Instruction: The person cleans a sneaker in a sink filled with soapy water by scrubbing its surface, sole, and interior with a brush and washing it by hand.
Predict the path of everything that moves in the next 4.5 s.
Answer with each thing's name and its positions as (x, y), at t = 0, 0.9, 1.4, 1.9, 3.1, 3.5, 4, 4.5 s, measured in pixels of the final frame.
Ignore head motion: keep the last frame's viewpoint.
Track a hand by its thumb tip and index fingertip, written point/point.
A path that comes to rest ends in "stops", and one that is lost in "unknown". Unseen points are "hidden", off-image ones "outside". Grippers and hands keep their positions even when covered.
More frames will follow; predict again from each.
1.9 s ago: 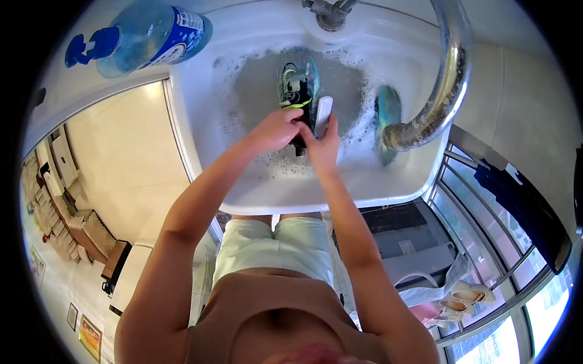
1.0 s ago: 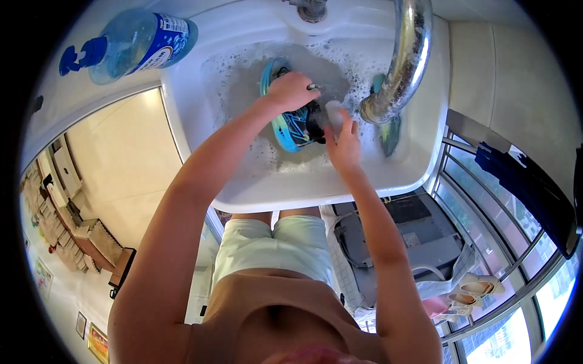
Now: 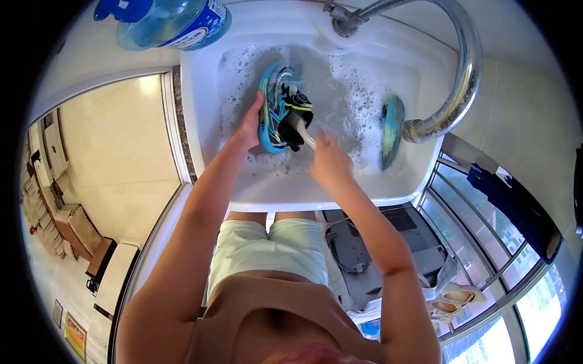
blue and black sneaker: (282, 107) (291, 105) (294, 102) (294, 104) (296, 103) (298, 94) (306, 84) (305, 83)
white scrub brush: (307, 136) (307, 127) (306, 121) (307, 135) (311, 142) (317, 156) (324, 122) (318, 160)
left hand: (259, 91)/(287, 101) (268, 93)/(297, 102) (268, 88)/(296, 94) (270, 88)/(303, 98) (271, 83)/(292, 96) (271, 72)/(287, 84) (294, 64)/(294, 73) (285, 68)/(286, 77)
right hand: (318, 157)/(320, 131) (313, 122)/(313, 101) (319, 139)/(317, 128) (322, 155)/(319, 138) (323, 164)/(323, 146) (311, 131)/(305, 130) (313, 113)/(308, 114) (305, 126)/(295, 124)

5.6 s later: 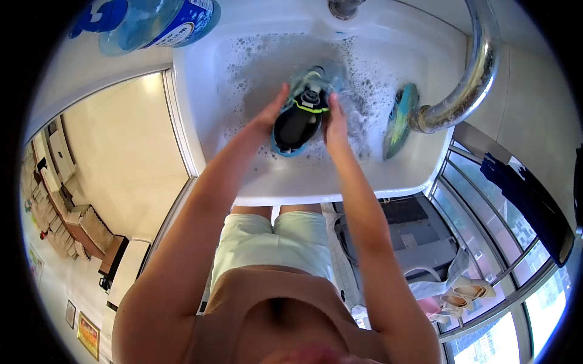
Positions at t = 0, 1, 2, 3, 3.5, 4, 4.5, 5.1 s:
blue and black sneaker: (304, 111) (317, 104) (297, 96) (276, 98) (268, 99) (281, 113) (273, 112) (268, 112)
white scrub brush: hidden hidden hidden (334, 113) (307, 130) (292, 84) hidden hidden
left hand: (281, 87)/(303, 104) (303, 89)/(312, 95) (291, 90)/(299, 93) (263, 93)/(276, 90) (260, 96)/(277, 94) (266, 104)/(282, 98) (267, 105)/(282, 102) (253, 101)/(271, 100)
right hand: (332, 99)/(327, 94) (328, 93)/(332, 94) (345, 116)/(359, 103) (332, 98)/(329, 94) (307, 134)/(304, 116) (296, 93)/(294, 78) (298, 115)/(299, 97) (321, 97)/(322, 90)

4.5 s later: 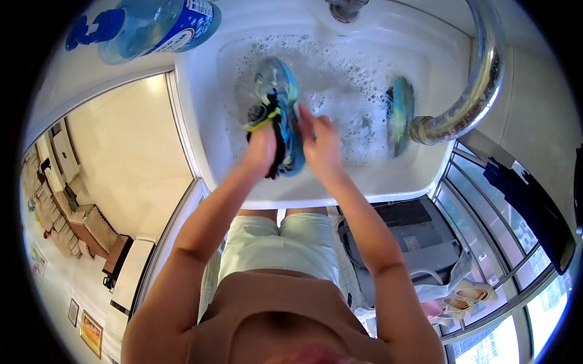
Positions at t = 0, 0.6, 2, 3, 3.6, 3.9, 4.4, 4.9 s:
blue and black sneaker: (276, 116) (271, 116) (295, 127) (285, 126) (309, 114) (324, 106) (321, 109) (311, 112)
white scrub brush: hidden hidden (351, 150) (286, 84) hidden hidden hidden hidden
left hand: (270, 110)/(285, 107) (256, 106)/(274, 105) (282, 125)/(294, 124) (297, 133)/(303, 128) (283, 101)/(296, 102) (260, 87)/(264, 90) (285, 118)/(290, 118) (311, 106)/(319, 103)
right hand: (301, 120)/(301, 102) (324, 100)/(325, 94) (360, 111)/(353, 106) (285, 90)/(291, 75) (334, 95)/(325, 93) (337, 83)/(358, 95) (348, 86)/(338, 89) (340, 107)/(319, 96)

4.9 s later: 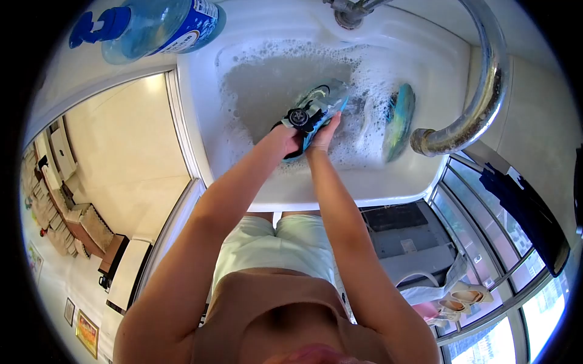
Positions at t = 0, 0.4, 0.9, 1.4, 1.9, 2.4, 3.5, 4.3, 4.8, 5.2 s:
blue and black sneaker: (312, 116) (296, 105) (295, 100) (269, 110) (268, 117) (260, 125) (279, 123) (330, 115) (336, 117) (325, 121)
white scrub brush: hidden hidden (352, 96) (296, 97) (298, 94) (298, 95) (344, 92) hidden hidden hidden
left hand: (312, 110)/(319, 107) (295, 98)/(300, 95) (300, 90)/(304, 81) (293, 91)/(301, 83) (291, 92)/(298, 83) (286, 100)/(293, 90) (276, 110)/(288, 98) (266, 98)/(270, 100) (332, 125)/(333, 121) (329, 128)/(333, 125)
right hand: (340, 112)/(320, 100) (349, 114)/(367, 105) (343, 99)/(346, 92) (306, 110)/(304, 90) (309, 97)/(311, 82) (306, 99)/(309, 82) (339, 100)/(345, 86) (352, 98)/(360, 94) (366, 97)/(343, 91) (352, 96)/(341, 98)

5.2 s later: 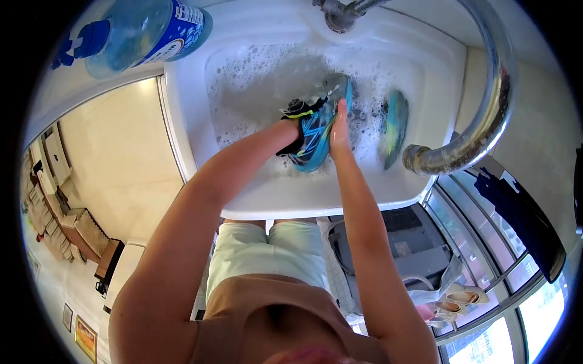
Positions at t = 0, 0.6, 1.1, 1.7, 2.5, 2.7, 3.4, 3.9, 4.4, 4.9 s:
blue and black sneaker: (317, 126) (325, 116) (312, 98) (344, 141) (456, 49) (444, 47) (429, 48) stops
blue and black sneaker: (394, 128) (394, 128) (394, 128) (394, 128) (394, 128) (394, 127) (348, 132) (307, 115) (285, 120) (319, 117)
left hand: (321, 134)/(325, 131) (265, 100)/(269, 99) (280, 123)/(283, 113) (300, 152)/(301, 125) (433, 62)/(422, 30) (429, 52)/(435, 25) (343, 133)/(348, 112) (303, 121)/(288, 109) (301, 114)/(279, 125) (280, 95)/(305, 103)
right hand: (344, 101)/(333, 103) (331, 91)/(362, 102) (298, 122)/(342, 85) (336, 170)/(341, 133) (449, 107)/(453, 100) (388, 132)/(414, 131) (357, 146)/(357, 137) (359, 110)/(355, 117) (327, 107)/(322, 115) (343, 118)/(336, 103)

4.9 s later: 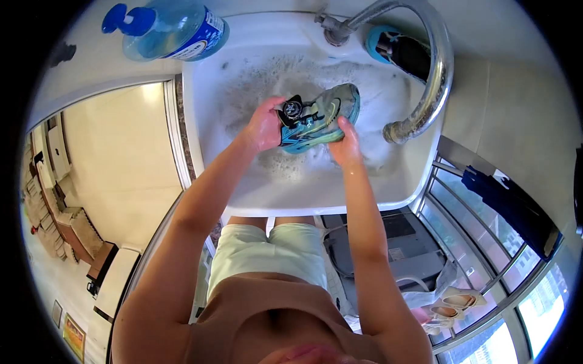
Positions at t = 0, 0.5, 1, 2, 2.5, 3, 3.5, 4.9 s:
blue and black sneaker: (317, 119) (293, 140) (293, 152) (282, 153) (272, 155) (283, 157) (323, 185) (309, 170)
left hand: (284, 98)/(305, 106) (273, 130)/(291, 127) (293, 137)/(317, 131) (294, 143)/(306, 136) (283, 140)/(295, 135) (281, 146)/(295, 140) (320, 165)/(334, 162) (296, 161)/(313, 157)
right hand: (338, 121)/(332, 109) (284, 176)/(319, 98) (315, 179)/(323, 113) (83, 31)/(102, 58) (87, 26)/(107, 62) (345, 136)/(330, 129) (348, 189)/(360, 156) (334, 179)/(335, 164)

